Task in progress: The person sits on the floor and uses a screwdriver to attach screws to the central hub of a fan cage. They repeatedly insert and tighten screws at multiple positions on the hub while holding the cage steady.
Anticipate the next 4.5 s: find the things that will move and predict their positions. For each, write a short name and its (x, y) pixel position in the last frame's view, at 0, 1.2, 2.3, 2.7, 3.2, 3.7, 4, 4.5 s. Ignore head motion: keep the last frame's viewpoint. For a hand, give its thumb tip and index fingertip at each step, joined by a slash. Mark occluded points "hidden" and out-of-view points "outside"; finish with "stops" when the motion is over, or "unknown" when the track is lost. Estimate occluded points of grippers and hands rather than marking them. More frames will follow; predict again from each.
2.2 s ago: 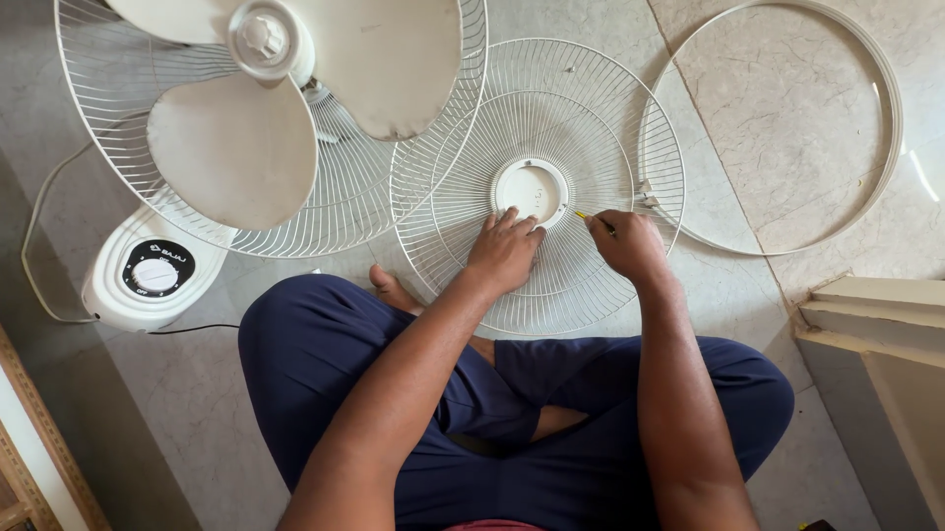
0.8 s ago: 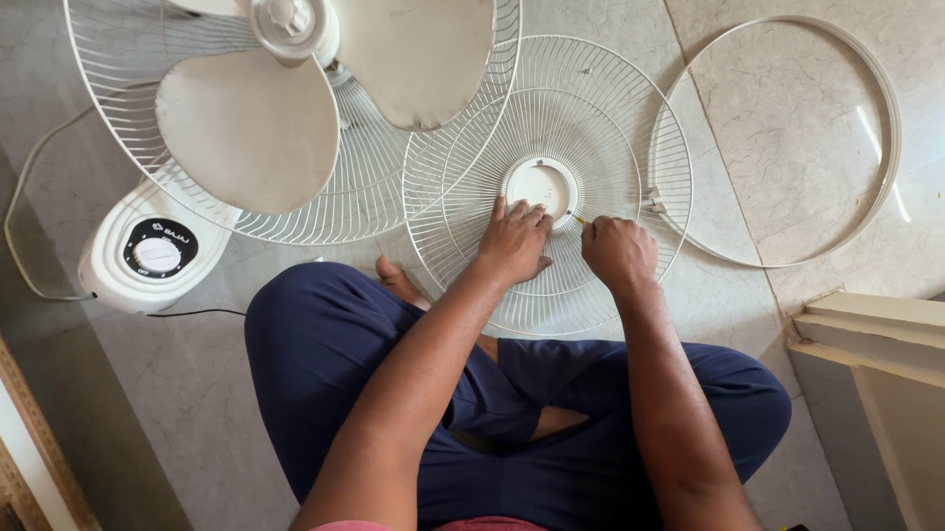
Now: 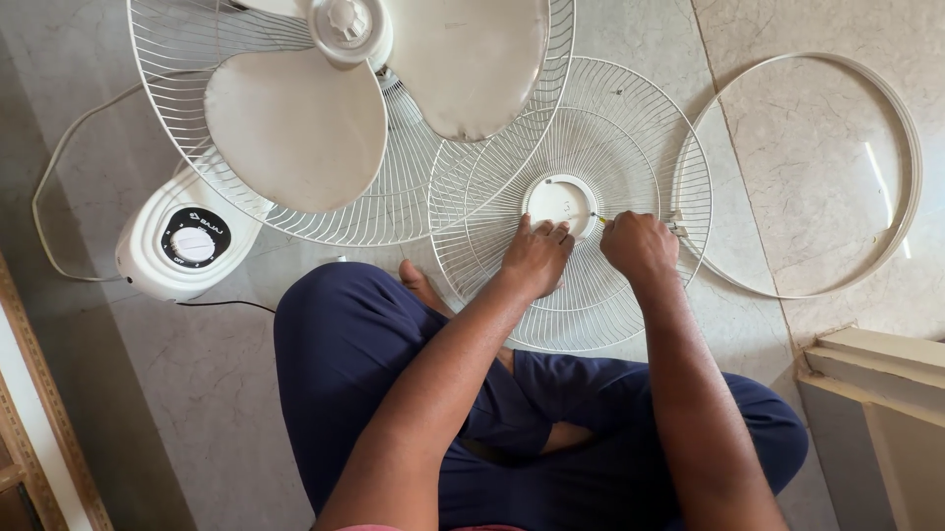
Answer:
left hand: (560, 285)/(566, 238) (568, 279)/(577, 242) (577, 276)/(582, 237) (578, 267)/(584, 237) (579, 274)/(584, 237) (580, 276)/(585, 237) (580, 268)/(585, 238) (570, 247)/(568, 238)
right hand: (612, 219)/(617, 240) (616, 222)/(619, 231) (617, 222)/(623, 218) stops

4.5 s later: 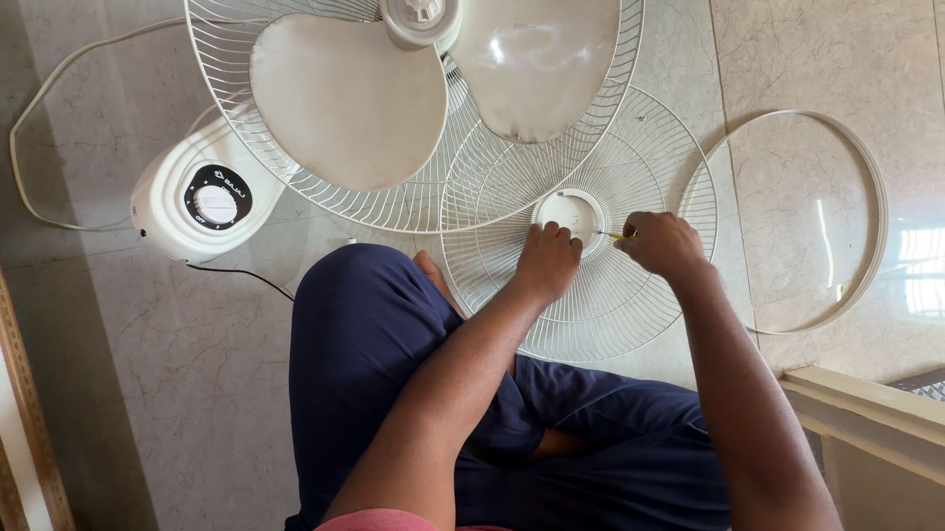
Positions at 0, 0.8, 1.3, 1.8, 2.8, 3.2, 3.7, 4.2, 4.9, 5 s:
white wire front fan cage: (571, 223) (572, 222) (572, 223) (570, 223) (557, 228) (577, 230) (605, 239) (602, 220) (588, 232) (581, 233)
small yellow screwdriver: (619, 236) (612, 238) (613, 239) (611, 239) (703, 263) (773, 262) (711, 269) (644, 276) stops
left hand: (569, 260)/(567, 251) (571, 263)/(572, 251) (569, 263)/(568, 250) (567, 262)/(566, 252) (569, 261)/(562, 239) (599, 255)/(586, 251) (618, 245)/(610, 249) (617, 221)/(618, 229) (611, 255)/(601, 244) (607, 262)/(600, 244)
right hand: (615, 244)/(630, 241) (611, 243)/(627, 247) (614, 241)/(629, 250) (609, 242)/(624, 251) (682, 270)/(684, 277) (727, 262)/(732, 268) (732, 264)/(710, 252) (619, 266)/(621, 246) (666, 243)/(613, 249) (664, 241)/(607, 247)

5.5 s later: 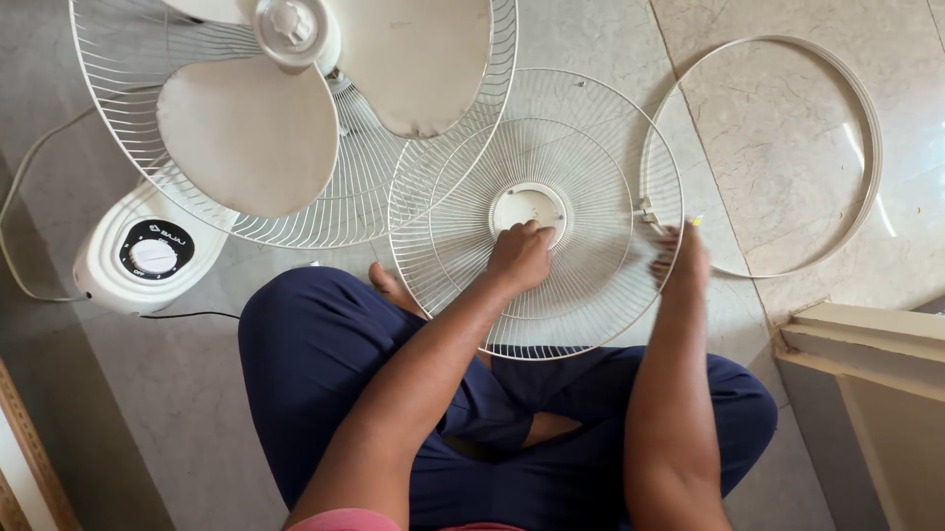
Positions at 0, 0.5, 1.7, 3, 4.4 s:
small yellow screwdriver: (694, 224) (591, 227) (581, 223) (585, 219) (598, 219)
left hand: (550, 255)/(548, 237) (550, 257)/(558, 232) (558, 265)/(558, 231) (558, 258)/(557, 228) (542, 204)/(549, 190)
right hand: (691, 221)/(666, 233) (590, 232)/(600, 226) (583, 223)/(600, 241) (585, 225)/(591, 218) (591, 224)/(597, 215)

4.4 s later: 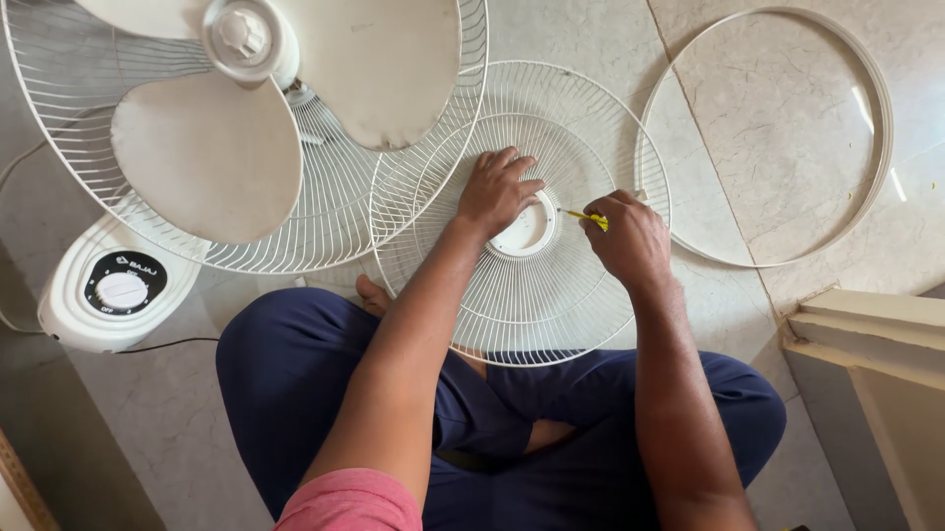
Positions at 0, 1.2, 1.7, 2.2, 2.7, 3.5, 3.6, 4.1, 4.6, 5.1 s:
white wire front fan cage: (521, 217) (515, 208) stops
small yellow screwdriver: (591, 218) (597, 220) (598, 222) (594, 223) (597, 221) (559, 223) (547, 222) (517, 215) (541, 196) (544, 206)
left hand: (533, 202)/(540, 187) (545, 225)/(529, 210) (546, 250)/(528, 237) (546, 250)/(528, 238) (544, 247)/(525, 233) (470, 226)/(460, 208) (456, 240)/(442, 220) (424, 253)/(368, 240) (416, 246)/(351, 237) (450, 255)/(386, 235)
right hand: (584, 224)/(590, 214) (589, 227)/(596, 218) (589, 229)/(597, 218) (587, 231)/(595, 220) (588, 227)/(598, 216) (556, 226)/(569, 216) (547, 226)/(558, 220) (522, 227)/(524, 228) (540, 211)/(542, 212) (540, 217)/(546, 208)

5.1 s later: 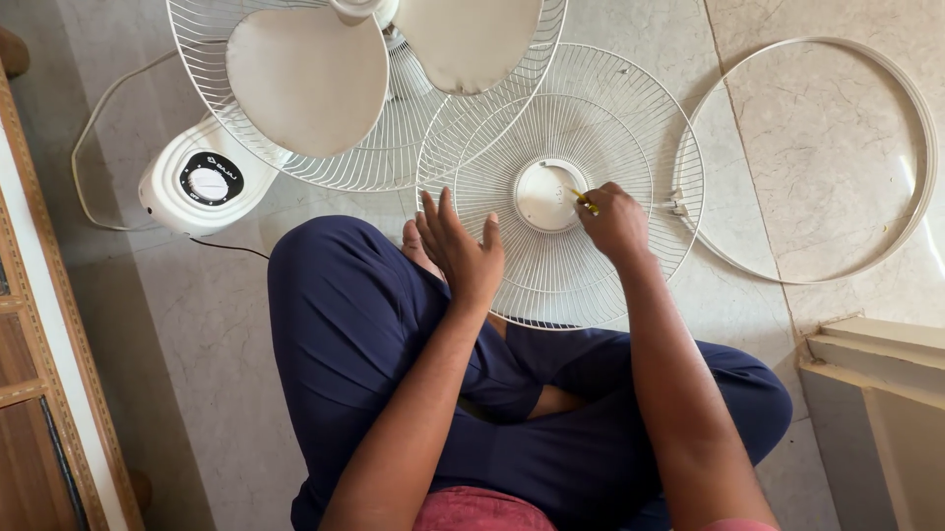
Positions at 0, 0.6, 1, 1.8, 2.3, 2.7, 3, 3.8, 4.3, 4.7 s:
white wire front fan cage: (554, 192) (554, 192) (558, 199) (556, 199) (552, 199) (555, 200) (555, 196) (557, 190) (573, 193) (580, 195)
small yellow screwdriver: (583, 199) (600, 190) (628, 202) (630, 199) (648, 193) (646, 196) (609, 194) (561, 219) (570, 217) (579, 223)
left hand: (494, 220)/(442, 191) (513, 224)/(485, 199) (564, 208)/(564, 210) (569, 205)/(565, 206) (575, 209)/(575, 203) (567, 198)/(566, 195) (580, 195)/(580, 197) (465, 184)/(407, 179) (457, 174)/(430, 167) (524, 203)/(522, 180)
right hand: (578, 208)/(585, 202) (584, 199)/(589, 195) (614, 209)/(620, 208) (617, 205)/(624, 209) (633, 197)/(642, 200) (628, 197)/(638, 202) (587, 205)/(590, 200) (552, 226)/(559, 220) (560, 224)/(567, 221) (568, 230)/(571, 228)

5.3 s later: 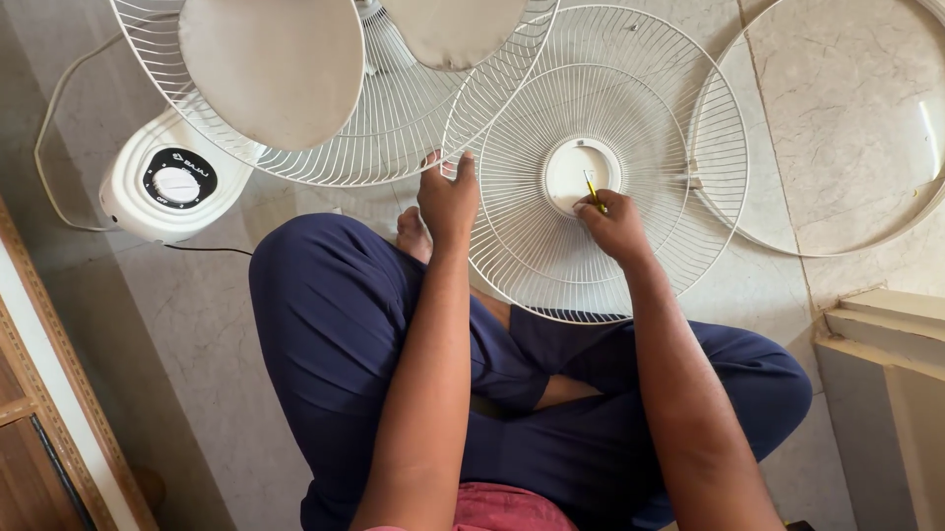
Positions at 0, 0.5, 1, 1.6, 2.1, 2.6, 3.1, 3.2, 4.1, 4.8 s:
white wire front fan cage: (588, 171) (585, 167) (589, 173) (583, 175) (576, 168) (573, 170) stops
small yellow screwdriver: (594, 193) (787, 168) (751, 184) (753, 179) (740, 179) stops
left hand: (467, 158)/(440, 152) (448, 136)/(443, 130) (445, 129)/(477, 153) (436, 150)/(457, 163) (432, 133)/(430, 152) (429, 146)/(430, 156) (429, 141)/(430, 153) stops
right hand: (579, 206)/(580, 209) (771, 175)/(766, 172) (738, 199)/(722, 206) (734, 196)/(725, 204) (723, 193)/(715, 209) (721, 192)/(717, 209) (725, 191)/(721, 208) (724, 190)/(720, 207) (724, 190)/(719, 204) (724, 185)/(719, 198)

